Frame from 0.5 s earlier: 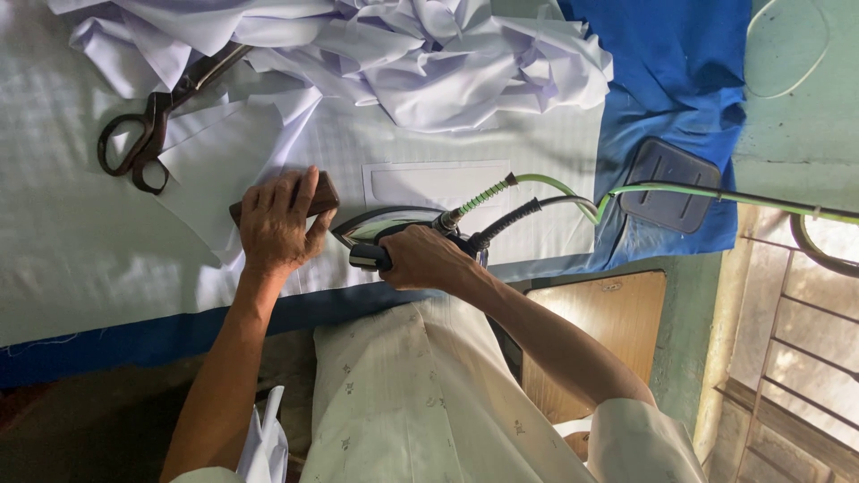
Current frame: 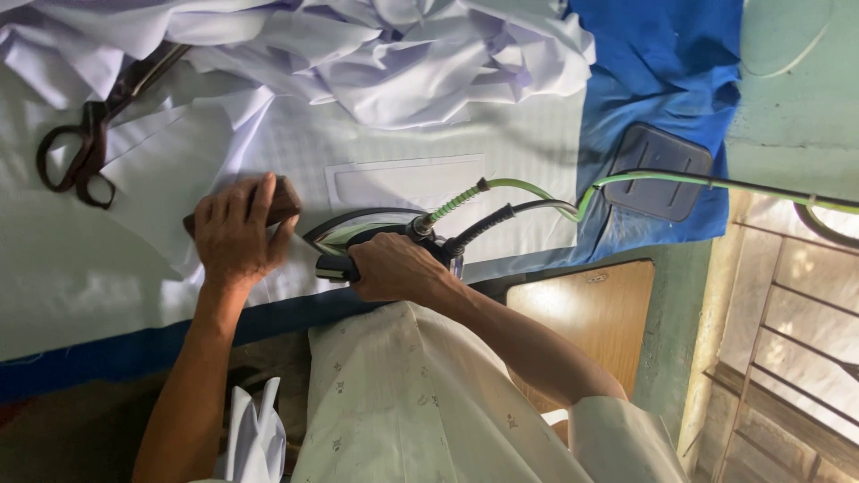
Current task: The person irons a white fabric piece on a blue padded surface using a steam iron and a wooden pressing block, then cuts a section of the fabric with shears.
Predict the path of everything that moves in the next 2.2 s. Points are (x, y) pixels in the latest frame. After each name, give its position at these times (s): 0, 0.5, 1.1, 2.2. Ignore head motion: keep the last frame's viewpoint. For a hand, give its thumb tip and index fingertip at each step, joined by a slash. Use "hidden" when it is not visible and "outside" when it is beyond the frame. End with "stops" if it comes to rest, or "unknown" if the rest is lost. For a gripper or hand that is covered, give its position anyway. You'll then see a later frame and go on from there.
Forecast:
black and silver steam iron: (378, 240) (382, 238) (504, 223) (467, 224)
dark wooden pressing block: (244, 209) (253, 207) (370, 233) (317, 223)
left hand: (295, 221)/(271, 175) (298, 217)/(274, 174) (408, 245)/(403, 211) (358, 237)/(349, 200)
right hand: (352, 282)/(367, 281) (363, 282)/(372, 280) (489, 257)/(496, 254) (449, 263)/(460, 263)

